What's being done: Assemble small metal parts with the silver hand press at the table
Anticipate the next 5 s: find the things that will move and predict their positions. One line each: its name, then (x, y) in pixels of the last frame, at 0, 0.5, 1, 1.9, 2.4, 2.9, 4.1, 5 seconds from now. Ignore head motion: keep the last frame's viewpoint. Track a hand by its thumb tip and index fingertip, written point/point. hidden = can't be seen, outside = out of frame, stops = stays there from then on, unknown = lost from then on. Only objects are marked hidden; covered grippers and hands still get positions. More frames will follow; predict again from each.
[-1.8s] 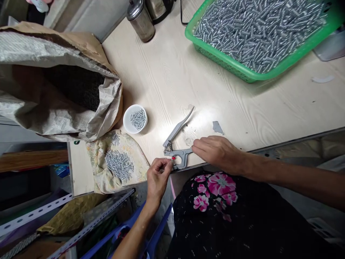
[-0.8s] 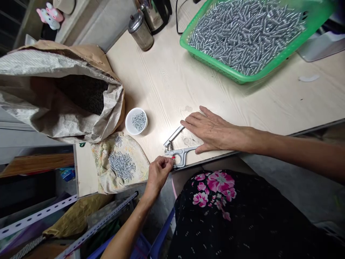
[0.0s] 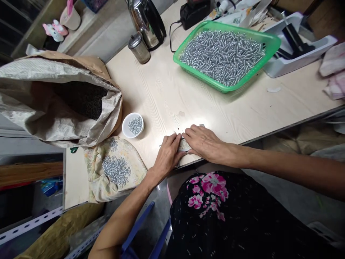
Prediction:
silver hand press: (183, 147) (184, 148) (174, 152) (174, 144) stops
small metal pin: hidden hidden hidden hidden hidden (125, 158) (133, 180) (151, 161)
left hand: (187, 151)/(185, 135) (187, 150)/(187, 146) (166, 159)/(160, 162) (106, 144)/(109, 146) (118, 150)/(120, 148) (124, 160)/(126, 158) (130, 183)/(134, 178) (150, 163)/(152, 160)
right hand: (189, 145)/(186, 140) (188, 148)/(188, 149) (188, 158)/(189, 154) (187, 145)/(190, 149) (186, 147)/(190, 148) (186, 146)/(190, 148) (135, 181)/(140, 184) (157, 164)/(155, 165)

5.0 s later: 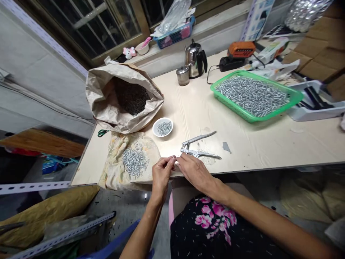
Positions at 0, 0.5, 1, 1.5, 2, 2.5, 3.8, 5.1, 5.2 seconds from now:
silver hand press: (195, 150) (195, 150) (195, 148) (195, 148) (193, 152) (194, 154) (202, 154) (194, 159) (193, 156)
small metal pin: (175, 158) (187, 156) (188, 155) (187, 156) (188, 160) (189, 166) hidden hidden hidden
left hand: (175, 158)/(175, 158) (189, 154)/(183, 162) (192, 153)/(183, 161) (192, 154)/(184, 161) (193, 159)/(186, 165) (196, 166)/(186, 171) (204, 159)/(204, 143) (186, 167)/(181, 172) (185, 166)/(181, 171)
right hand: (180, 162)/(177, 163) (208, 152)/(206, 157) (211, 153)/(207, 158) (211, 155)/(206, 158) (213, 158)/(206, 160) (203, 153)/(201, 143) (206, 158)/(202, 143) (208, 161)/(209, 164) (208, 158)/(210, 163)

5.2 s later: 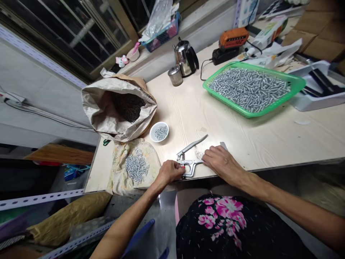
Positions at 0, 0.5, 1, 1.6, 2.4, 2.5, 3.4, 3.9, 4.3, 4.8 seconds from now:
silver hand press: (190, 160) (190, 162) (189, 162) (190, 161) (190, 160) (190, 160) (190, 159) (190, 159) (197, 158) (201, 159)
small metal pin: hidden hidden hidden (146, 150) (183, 169) (183, 170) (184, 170) (183, 170) hidden hidden
left hand: (183, 170)/(180, 175) (175, 169)/(175, 173) (138, 142)/(139, 144) (148, 150)/(148, 152) (186, 169)/(181, 173) (186, 169)/(181, 173) (188, 171)/(182, 173) (188, 170)/(181, 175) (198, 165)/(196, 153) (198, 162)/(199, 158)
right hand: (204, 161)/(206, 165) (204, 163)/(207, 169) (203, 164)/(206, 168) (204, 162)/(205, 166) (208, 162)/(206, 167) (208, 162)/(206, 167) (201, 163)/(199, 151) (201, 162)/(198, 146) (202, 162)/(203, 153) (199, 164)/(205, 161)

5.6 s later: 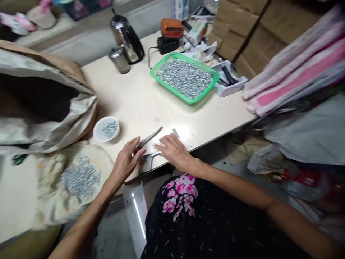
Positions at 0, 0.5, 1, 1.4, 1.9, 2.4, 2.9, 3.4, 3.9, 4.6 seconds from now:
silver hand press: (149, 151) (144, 148) (142, 146) (142, 146) (144, 143) stops
small metal pin: hidden hidden hidden hidden hidden hidden hidden (109, 156) (137, 154) hidden
left hand: (143, 150)/(142, 139) (120, 157)/(124, 159) (127, 156)/(131, 160) (140, 156)/(139, 162) (129, 150)/(128, 160) (73, 153)/(78, 154) (84, 163)/(86, 165) (107, 154)/(109, 155) (136, 153)/(136, 156) (129, 156)/(131, 158)
right hand: (160, 152)/(155, 147) (157, 148)/(155, 150) (155, 145)/(154, 146) stops

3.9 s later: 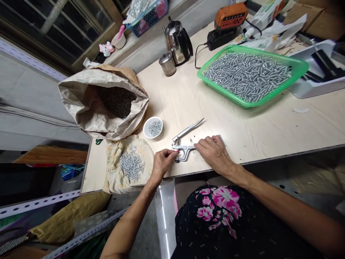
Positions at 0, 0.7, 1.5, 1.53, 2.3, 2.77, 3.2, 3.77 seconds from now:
silver hand press: (185, 145) (186, 145) (185, 145) (185, 145) (185, 145) (185, 146) (184, 149) (186, 152)
small metal pin: (177, 153) hidden hidden hidden (178, 155) (179, 156) (178, 159) (180, 161)
left hand: (177, 152)/(176, 155) (170, 154)/(171, 156) (168, 156)/(170, 157) (168, 157)/(170, 157) (180, 153)/(176, 157) (181, 155)/(177, 159) (183, 159)/(177, 162) (184, 162)/(178, 164)
right hand: (198, 147)/(197, 149) (198, 146)/(197, 150) (199, 146)/(197, 149) (199, 147)/(197, 149) (199, 147)/(197, 149) (199, 147)/(197, 149) (191, 146)/(189, 131) (193, 135)/(194, 135)

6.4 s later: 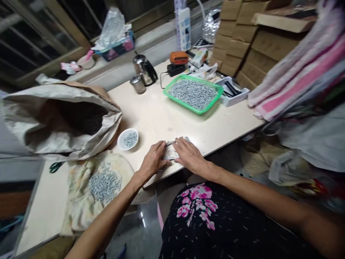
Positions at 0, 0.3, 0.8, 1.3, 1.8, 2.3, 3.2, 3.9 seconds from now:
silver hand press: (170, 153) (163, 157) (162, 156) (165, 155) (165, 155) (164, 154) (165, 153) (167, 156)
small metal pin: hidden hidden hidden hidden hidden (132, 166) (160, 163) (163, 166)
left hand: (169, 158)/(168, 144) (151, 163)/(148, 168) (154, 167)/(154, 169) (105, 153)/(108, 154) (104, 170)/(109, 172) (130, 163)/(132, 165) (160, 162)/(159, 167) (163, 166)/(160, 174)
right hand: (176, 158)/(173, 146) (171, 161)/(170, 158) (170, 155)/(171, 158) (172, 156)/(173, 156) (173, 156)/(173, 156) (172, 155)/(173, 155) (172, 154)/(174, 155) (169, 136)/(170, 139)

